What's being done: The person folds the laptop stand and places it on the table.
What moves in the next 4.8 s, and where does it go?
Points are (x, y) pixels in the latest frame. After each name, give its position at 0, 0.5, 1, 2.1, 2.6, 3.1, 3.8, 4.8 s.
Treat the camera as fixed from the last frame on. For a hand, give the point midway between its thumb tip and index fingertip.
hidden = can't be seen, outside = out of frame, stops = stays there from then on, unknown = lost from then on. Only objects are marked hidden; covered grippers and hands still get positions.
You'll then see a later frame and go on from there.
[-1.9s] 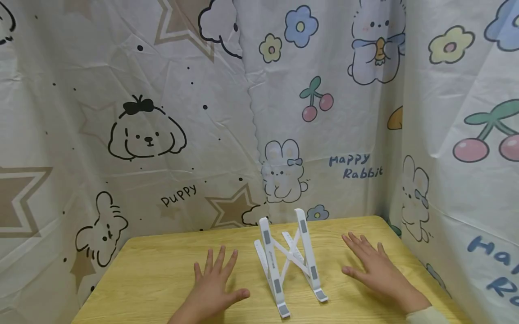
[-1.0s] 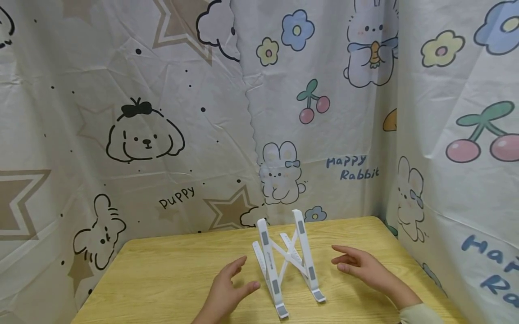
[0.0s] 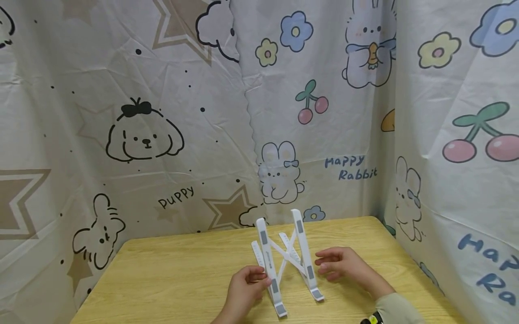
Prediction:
white folding laptop stand: (287, 257) (287, 257) (287, 257) (275, 259) stops
left hand: (268, 272) (270, 271) (271, 271) (255, 268) (256, 267) (260, 265) (268, 262) (272, 270)
right hand: (316, 257) (311, 258) (307, 260) (296, 269) (294, 269) (291, 268) (285, 267) (286, 260)

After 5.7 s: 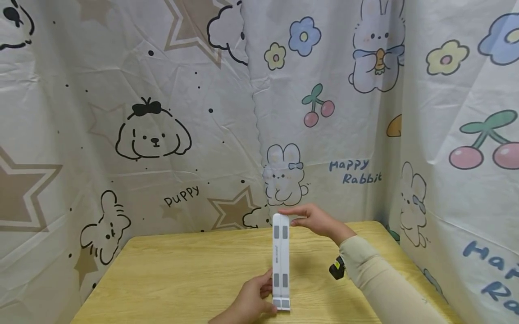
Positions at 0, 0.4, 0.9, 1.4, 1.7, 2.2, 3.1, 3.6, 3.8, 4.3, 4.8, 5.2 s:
white folding laptop stand: (281, 260) (286, 260) (288, 259) (292, 261) (295, 262) (296, 261) (296, 265) (287, 265) (281, 264) (281, 264) (280, 269) (280, 269)
left hand: (275, 286) (277, 282) (277, 283) (278, 281) (279, 285) (283, 287) (277, 285) (265, 282) (261, 282) (260, 282) (280, 244) (295, 233)
right hand: (283, 217) (292, 218) (292, 217) (302, 221) (307, 224) (308, 223) (313, 229) (303, 234) (297, 234) (297, 233) (309, 241) (312, 254)

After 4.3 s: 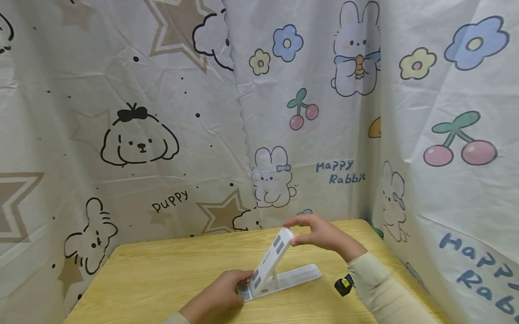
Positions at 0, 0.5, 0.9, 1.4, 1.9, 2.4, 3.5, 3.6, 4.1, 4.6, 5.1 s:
left hand: (250, 283) (269, 244) (283, 233) (288, 233) (286, 230) (285, 230) (283, 228) (284, 228) (283, 229) (282, 231) (280, 233)
right hand: (285, 233) (298, 241) (301, 253) (307, 269) (308, 273) (313, 275) (309, 281) (308, 281) (303, 284) (305, 292) (303, 286)

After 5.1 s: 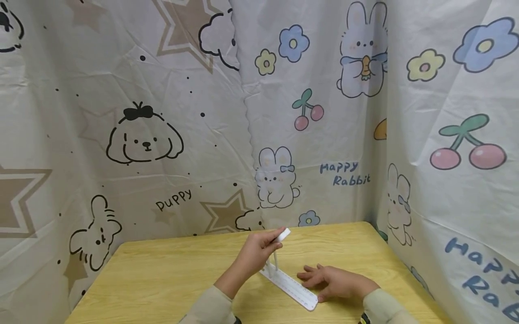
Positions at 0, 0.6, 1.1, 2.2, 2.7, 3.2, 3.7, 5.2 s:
white folding laptop stand: (274, 268) (273, 269) (267, 269) (262, 271) stops
left hand: (283, 234) (279, 235) (271, 238) (260, 240) (259, 239) (254, 240) (250, 246) (254, 273)
right hand: (306, 288) (298, 294) (288, 296) (275, 298) (270, 299) (268, 295) (271, 267) (264, 271)

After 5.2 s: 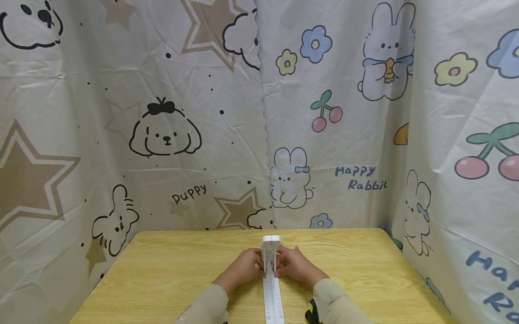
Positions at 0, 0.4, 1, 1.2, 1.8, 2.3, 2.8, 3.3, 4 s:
white folding laptop stand: (270, 267) (271, 265) (270, 266) (270, 266) (271, 267) (270, 266) (271, 267) (272, 277) (272, 283)
left hand: (264, 271) (264, 268) (264, 261) (264, 260) (264, 251) (265, 251) (266, 253) (267, 264) (266, 271)
right hand: (274, 270) (274, 267) (272, 261) (272, 259) (271, 250) (271, 250) (273, 253) (272, 263) (272, 268)

